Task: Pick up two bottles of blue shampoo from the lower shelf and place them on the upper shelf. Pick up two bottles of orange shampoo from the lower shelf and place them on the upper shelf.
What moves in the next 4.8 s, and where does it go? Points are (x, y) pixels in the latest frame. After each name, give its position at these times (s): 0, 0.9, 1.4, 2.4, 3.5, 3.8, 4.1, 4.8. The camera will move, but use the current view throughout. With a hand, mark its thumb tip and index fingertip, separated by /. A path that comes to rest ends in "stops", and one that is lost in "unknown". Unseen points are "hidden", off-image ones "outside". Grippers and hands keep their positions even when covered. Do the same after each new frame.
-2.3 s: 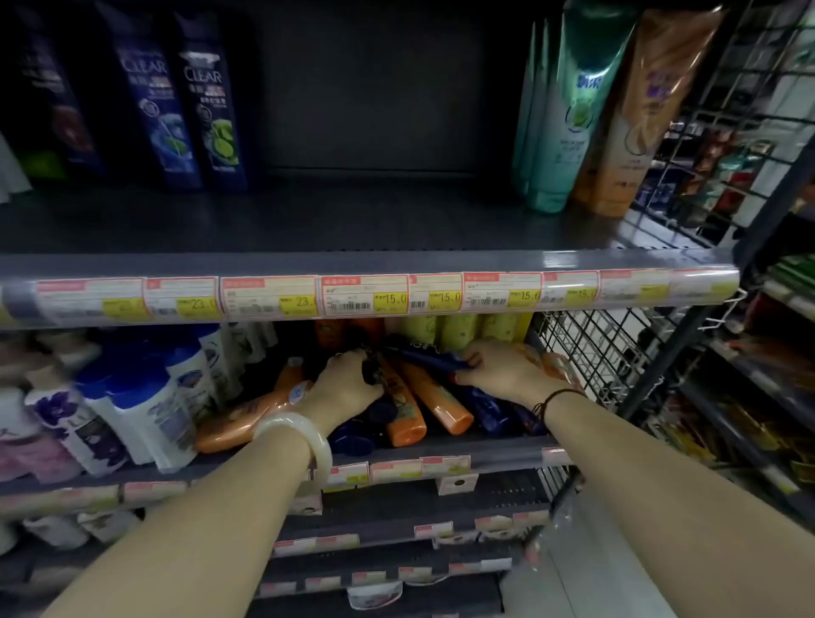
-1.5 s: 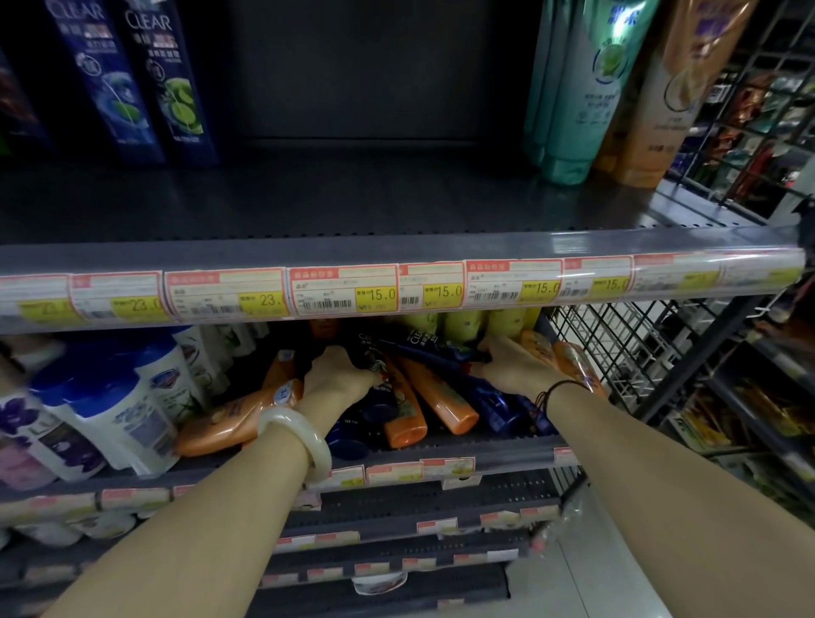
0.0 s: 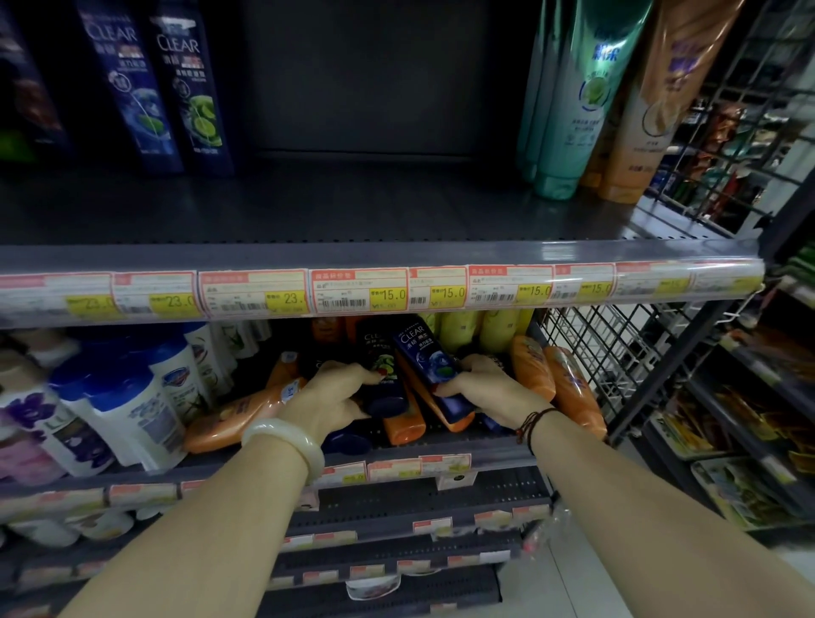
blue Clear shampoo bottle with lime picture: (379, 370) (353, 430) (335, 453) (129, 90) (158, 96) stops
blue Clear shampoo bottle with blue splash: (430, 367) (405, 423) (402, 458) (242, 88) (236, 92) stops
left hand: (383, 383)/(384, 373) (365, 485)/(362, 418) (327, 527)/(345, 420) (152, 183)/(162, 75) (163, 171)/(163, 131) (101, 155)/(96, 122) (107, 196)/(115, 149) (182, 472)/(204, 421)
right hand: (435, 393)/(440, 376) (404, 476)/(402, 420) (396, 522)/(391, 431) (240, 197)/(249, 116) (244, 181)/(276, 146) (243, 174)/(290, 149) (218, 213)/(254, 169) (259, 490)/(284, 434)

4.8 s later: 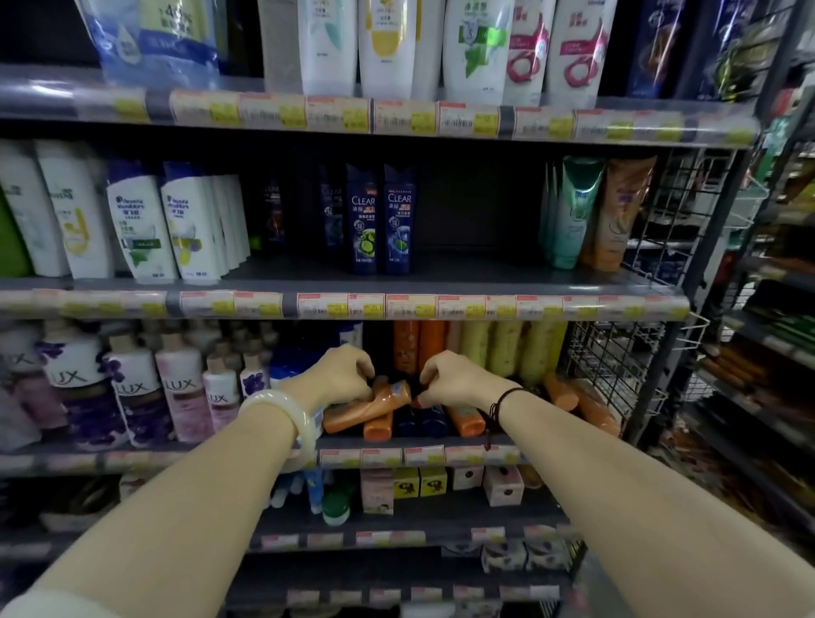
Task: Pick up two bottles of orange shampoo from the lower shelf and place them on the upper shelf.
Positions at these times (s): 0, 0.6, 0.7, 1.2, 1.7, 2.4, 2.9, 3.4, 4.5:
orange Rejoice bottle with cap sticker: (368, 408) (368, 408) (368, 408) (375, 403) (373, 402) (356, 397) (356, 404) (357, 397) (395, 382)
orange Rejoice bottle with cap sticker: (378, 420) (378, 420) (378, 420) (378, 420) (378, 420) (378, 420) (371, 395) (377, 386) (424, 373)
left hand: (370, 397)/(375, 377) (364, 414)/(366, 396) (365, 409)/(365, 392) (371, 411)/(362, 387) (371, 415)/(362, 404) (370, 393)/(352, 385) (368, 397)/(353, 399) (369, 390)/(354, 389) (402, 386)/(401, 379)
right hand: (415, 402)/(419, 384) (403, 428)/(408, 412) (402, 426)/(409, 410) (398, 417)/(406, 410) (391, 417)/(394, 420) (375, 419)/(385, 427) (375, 423)/(386, 423) (382, 428)/(390, 420) (418, 412)/(417, 389)

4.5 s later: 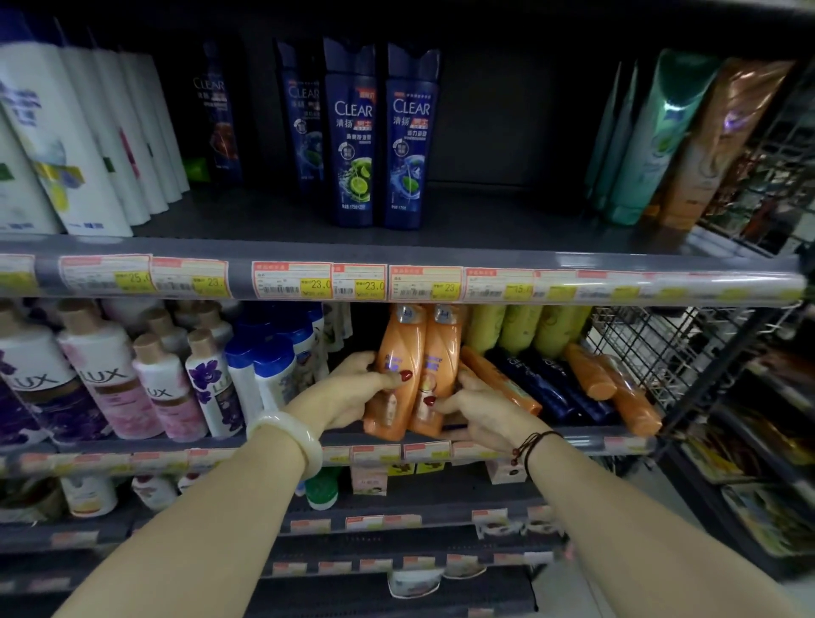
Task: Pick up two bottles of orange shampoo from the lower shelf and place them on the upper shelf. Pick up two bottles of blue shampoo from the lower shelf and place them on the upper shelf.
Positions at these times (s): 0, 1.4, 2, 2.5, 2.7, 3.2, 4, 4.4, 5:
orange Rejoice bottle with cap sticker: (396, 371) (524, 192) (516, 160) (512, 156) stops
orange Rejoice bottle with cap sticker: (438, 370) (586, 202) (570, 165) (563, 158) stops
left hand: (406, 379)/(403, 365) (537, 212)/(520, 172) (532, 176)/(506, 142) (526, 177)/(491, 139) (523, 182)/(493, 159) (499, 203)/(482, 190) (460, 383)/(457, 365) (441, 440)/(437, 427) (418, 426)/(414, 416)
right hand: (426, 410)/(422, 376) (572, 246)/(557, 217) (564, 204)/(551, 177) (558, 199)/(545, 173) (557, 201)/(546, 179) (579, 213)/(575, 209) (522, 395)/(515, 370) (493, 446)/(485, 421) (458, 423)/(459, 413)

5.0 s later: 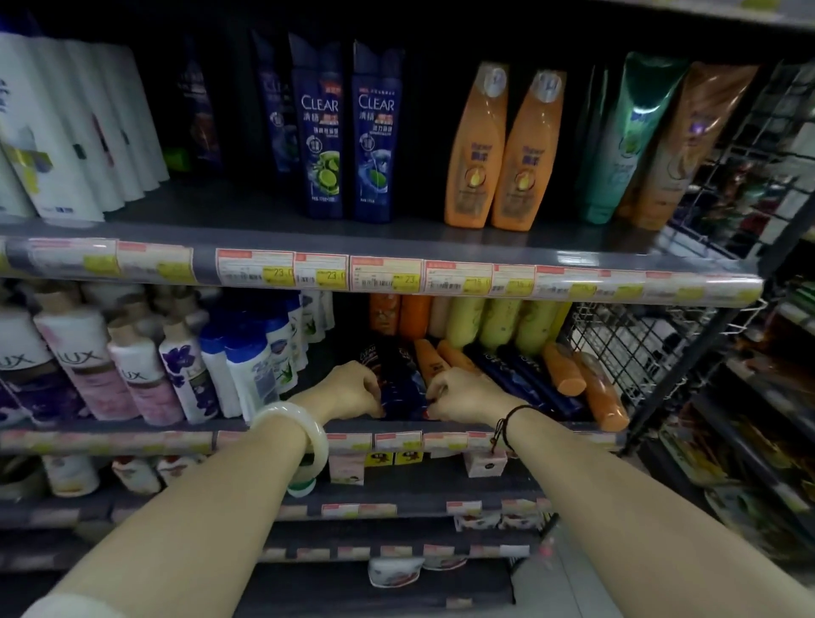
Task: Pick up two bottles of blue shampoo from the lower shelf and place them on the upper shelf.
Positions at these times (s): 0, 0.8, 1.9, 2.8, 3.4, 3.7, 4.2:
blue Clear shampoo bottle with red picture: (374, 376) (367, 376) (369, 376) (365, 373) (370, 362) (375, 367) (365, 396)
blue Clear shampoo bottle with blue splash: (405, 378) (401, 376) (397, 376) (399, 372) (408, 362) (416, 371) (416, 393)
left hand: (384, 415)/(382, 405) (380, 387)/(368, 386) (375, 388)/(368, 390) (373, 400)/(353, 383) (382, 399)/(363, 364) (376, 410)/(368, 370) (370, 448)/(373, 388)
right hand: (423, 413)/(427, 404) (407, 392)/(417, 388) (403, 387)/(405, 394) (394, 400)/(399, 394) (389, 406)/(404, 372) (397, 422)/(398, 381) (406, 455)/(405, 395)

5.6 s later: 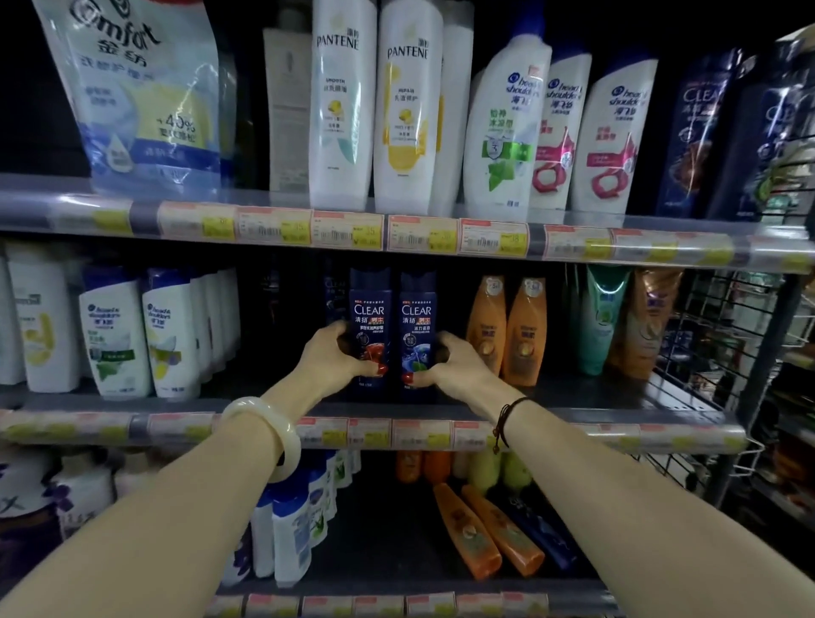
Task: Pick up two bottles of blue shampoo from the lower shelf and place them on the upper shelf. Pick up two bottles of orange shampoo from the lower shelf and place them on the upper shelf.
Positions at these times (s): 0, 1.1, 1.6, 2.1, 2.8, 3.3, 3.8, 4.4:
orange Rejoice bottle with green label: (466, 531) (466, 531) (466, 531) (466, 531) (466, 531) (464, 531) (456, 534) (445, 535)
orange Rejoice bottle with green label: (504, 529) (504, 529) (504, 529) (504, 529) (504, 529) (500, 528) (495, 531) (486, 534)
left hand: (384, 373)/(368, 332) (370, 369)/(351, 344) (421, 415)/(414, 383) (456, 575)/(456, 545) (473, 591)/(477, 573) (478, 539)/(473, 524) (480, 541)/(454, 529) (469, 544)/(439, 528)
right hand: (408, 384)/(417, 341) (420, 369)/(441, 349) (453, 421)/(457, 408) (502, 579)/(503, 568) (516, 595)/(516, 586) (514, 539)/(516, 533) (512, 536)/(516, 536) (491, 547)/(499, 547)

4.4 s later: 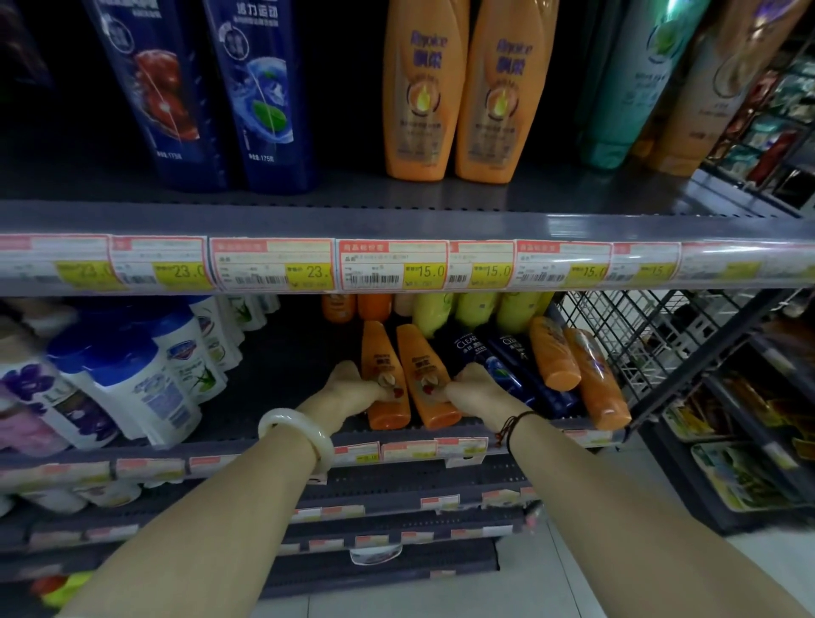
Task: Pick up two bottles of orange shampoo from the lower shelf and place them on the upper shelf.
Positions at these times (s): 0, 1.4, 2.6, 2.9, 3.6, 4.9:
orange Rejoice bottle with green label: (383, 375) (388, 406) (433, 70) (427, 69) (426, 67) (432, 59)
orange Rejoice bottle with green label: (428, 376) (469, 423) (545, 63) (526, 72) (522, 68) (522, 65)
left hand: (401, 393)/(370, 373) (391, 479)/(393, 383) (442, 145)/(414, 57) (431, 143)/(405, 70) (431, 151)/(397, 106) (517, 434)/(514, 404)
right hand: (430, 393)/(440, 391) (457, 487)/(456, 404) (521, 144)/(534, 61) (502, 142)/(529, 88) (512, 149)/(548, 116) (612, 463)/(621, 462)

